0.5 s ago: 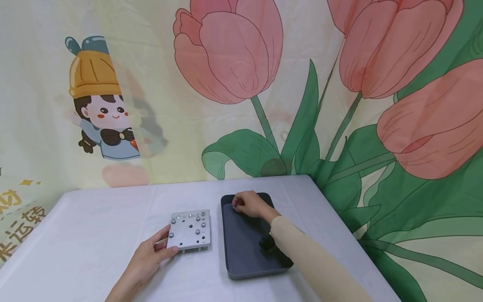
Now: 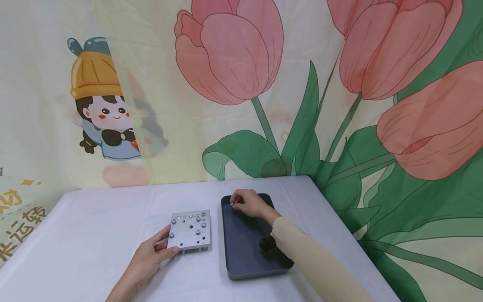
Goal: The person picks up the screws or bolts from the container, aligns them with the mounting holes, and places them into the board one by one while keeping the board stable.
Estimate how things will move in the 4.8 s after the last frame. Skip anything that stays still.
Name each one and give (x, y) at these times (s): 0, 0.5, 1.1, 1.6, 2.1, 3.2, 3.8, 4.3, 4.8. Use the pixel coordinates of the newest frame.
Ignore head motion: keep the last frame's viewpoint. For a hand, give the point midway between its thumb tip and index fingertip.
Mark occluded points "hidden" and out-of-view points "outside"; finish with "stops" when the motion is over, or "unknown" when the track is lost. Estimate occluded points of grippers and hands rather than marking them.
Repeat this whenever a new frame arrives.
small silver screw: (232, 204) (226, 201) (214, 205) (207, 217) (204, 228) (204, 229) (203, 237) stops
right hand: (230, 206) (223, 204) (211, 207) (204, 219) (202, 232) (206, 230) (245, 199) (252, 204) (251, 207)

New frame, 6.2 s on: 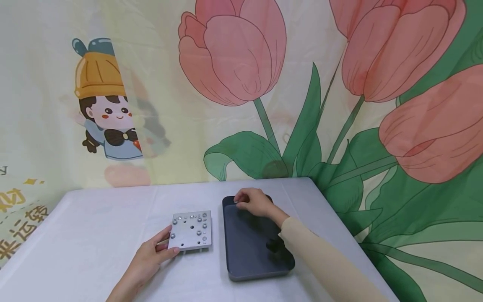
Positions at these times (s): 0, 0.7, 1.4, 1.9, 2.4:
small silver screw: (236, 202) (217, 206) (205, 211) (195, 216) (192, 221)
right hand: (234, 205) (215, 208) (202, 215) (194, 219) (190, 224)

